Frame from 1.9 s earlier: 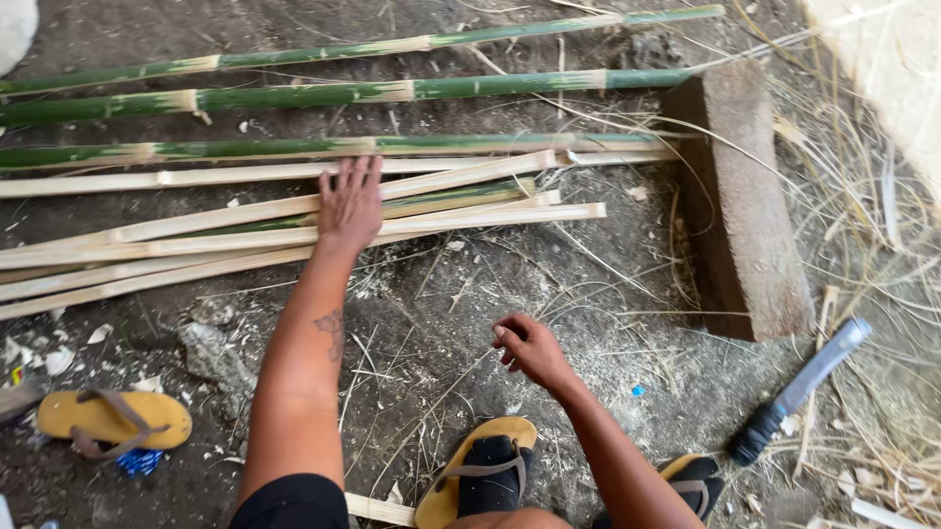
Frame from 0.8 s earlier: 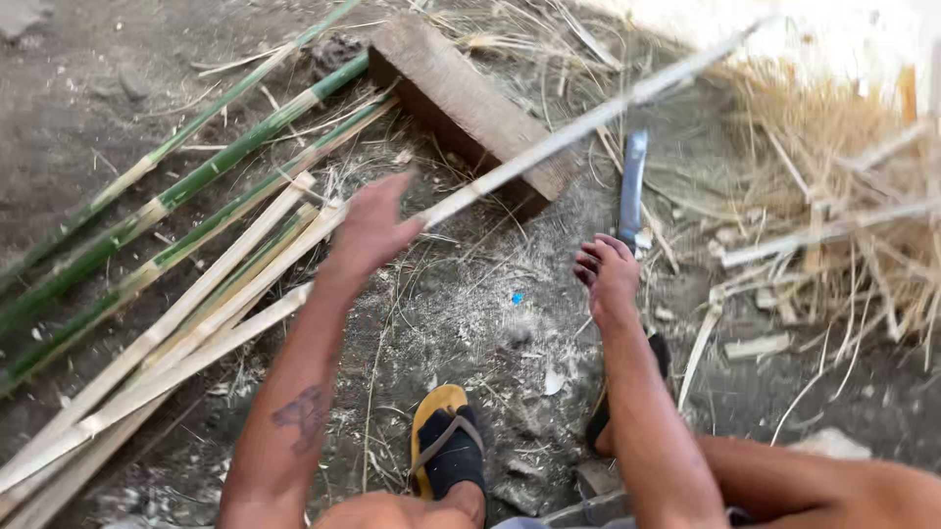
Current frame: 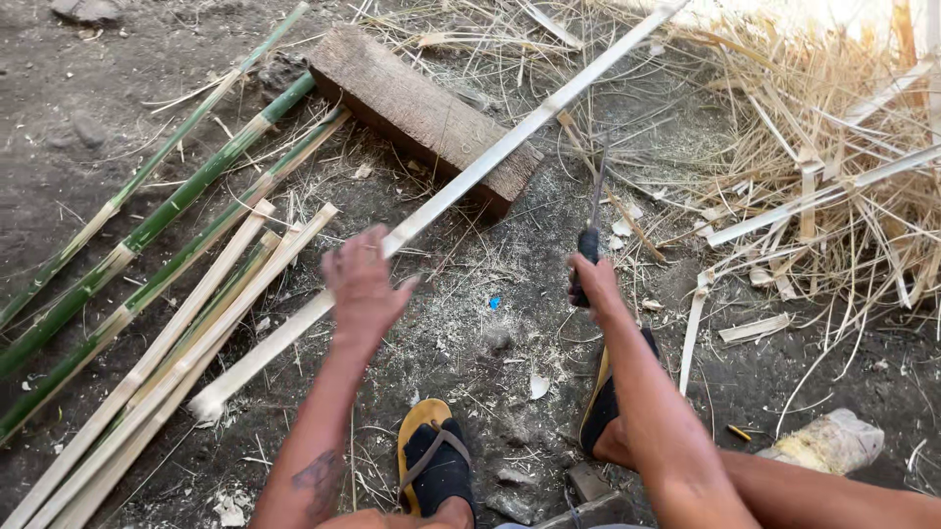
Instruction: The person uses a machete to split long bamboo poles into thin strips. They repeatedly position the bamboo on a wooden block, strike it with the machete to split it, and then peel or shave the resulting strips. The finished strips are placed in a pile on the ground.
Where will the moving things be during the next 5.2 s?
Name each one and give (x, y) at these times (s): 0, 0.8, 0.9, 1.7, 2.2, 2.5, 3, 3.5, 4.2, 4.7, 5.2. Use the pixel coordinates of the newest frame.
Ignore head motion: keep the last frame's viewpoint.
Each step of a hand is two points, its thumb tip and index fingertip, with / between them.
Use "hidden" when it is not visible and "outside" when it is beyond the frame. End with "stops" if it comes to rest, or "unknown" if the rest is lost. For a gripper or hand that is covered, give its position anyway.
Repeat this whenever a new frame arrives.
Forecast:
long pale bamboo strip: (438, 203) (495, 180) (493, 184) (479, 202) (471, 195) (464, 193) (452, 197) (430, 223) (412, 247) (387, 251) (388, 262)
machete with black handle: (594, 217) (478, 230) (449, 275) (443, 284) (475, 222) (488, 209) (478, 211) (549, 156) (428, 289) (483, 198) (499, 190)
left hand: (415, 286)/(378, 231) (403, 301)/(390, 296) (398, 313)/(386, 310) (373, 356)/(362, 350) (368, 359)/(356, 351) (343, 373)/(332, 367) (316, 385)/(307, 381) (302, 389)/(279, 381) (321, 345)/(316, 360) (283, 373)/(280, 384) (264, 393)/(261, 404)
right hand: (570, 256)/(581, 257) (525, 309)/(530, 292) (521, 306)/(521, 291) (514, 310)/(509, 297) (517, 304)/(518, 296) (520, 286)/(522, 281) (514, 285)/(516, 266) (569, 233)/(576, 210) (495, 311)/(485, 299) (509, 279)/(506, 267) (529, 260)/(529, 244)

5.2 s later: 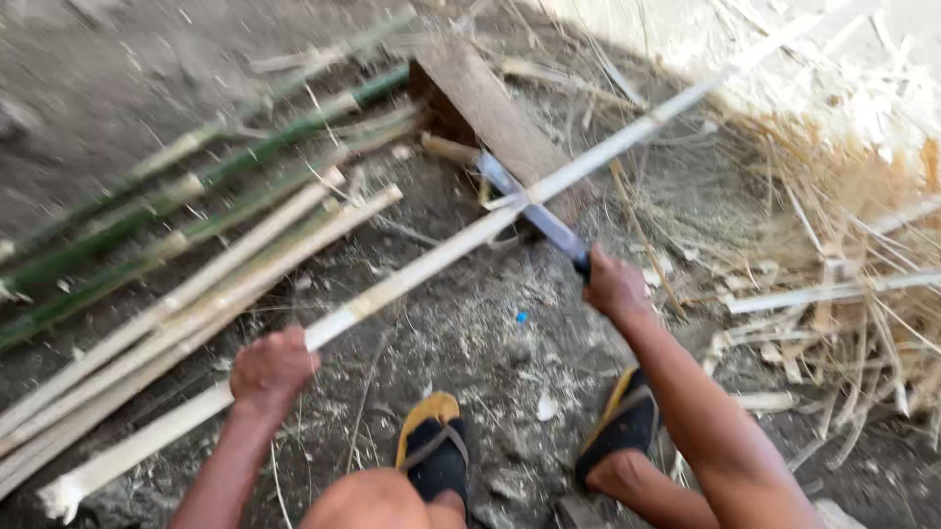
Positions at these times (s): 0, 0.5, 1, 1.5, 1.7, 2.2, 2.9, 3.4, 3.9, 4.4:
long pale bamboo strip: (453, 248) (446, 256) (445, 258) (471, 250) (440, 249) (453, 256) (447, 253) (442, 266) (421, 267) (441, 250)
machete with black handle: (541, 219) (527, 223) (571, 225) (501, 236) (553, 207) (590, 204) (566, 206) (550, 215) (617, 197) (651, 191)
left hand: (301, 341)/(294, 351) (291, 360)/(281, 365) (277, 359)/(263, 368) (427, 295)/(413, 295) (358, 316)/(352, 322) (314, 339)/(306, 351) (374, 295)/(366, 308) (355, 320)/(351, 325) (298, 340)/(290, 346) (442, 272)/(421, 252)
right hand: (577, 282)/(580, 267) (569, 280)/(573, 264) (593, 275)/(600, 258) (548, 303)/(551, 287) (576, 272)/(584, 261) (612, 259)/(620, 242) (584, 275)/(596, 261) (579, 290)/(592, 252) (643, 258)/(653, 239) (698, 254)/(725, 242)

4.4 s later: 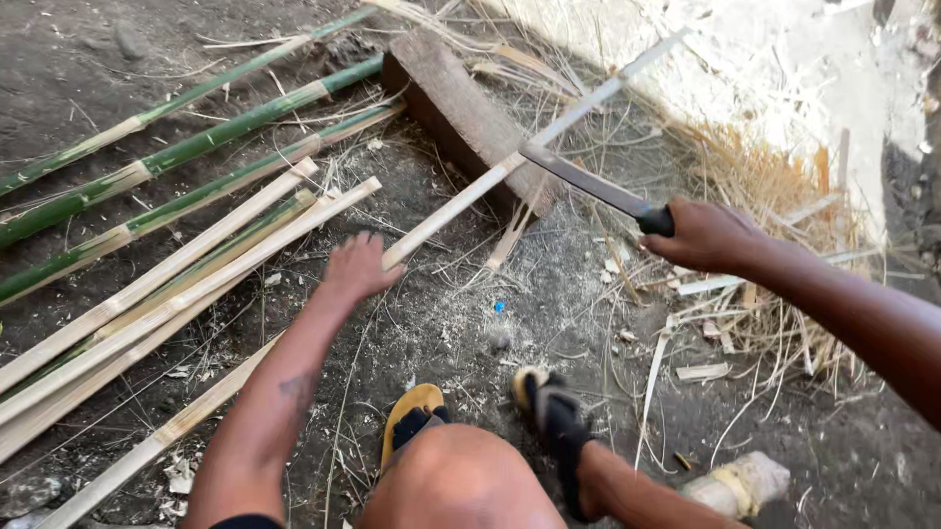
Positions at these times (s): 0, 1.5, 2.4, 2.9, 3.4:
long pale bamboo strip: (400, 250) (438, 259) (430, 255) (411, 265) (396, 267)
machete with black handle: (603, 191) (585, 185) (560, 189) (550, 207) (545, 197)
left hand: (401, 273)/(379, 252) (358, 329)/(345, 324) (367, 304)/(360, 299) (337, 315)/(329, 326) (311, 322)/(304, 333)
right hand: (646, 250)/(669, 239) (601, 238)/(617, 249) (574, 237)/(596, 239) (574, 243)/(594, 243) (563, 250)/(587, 248)

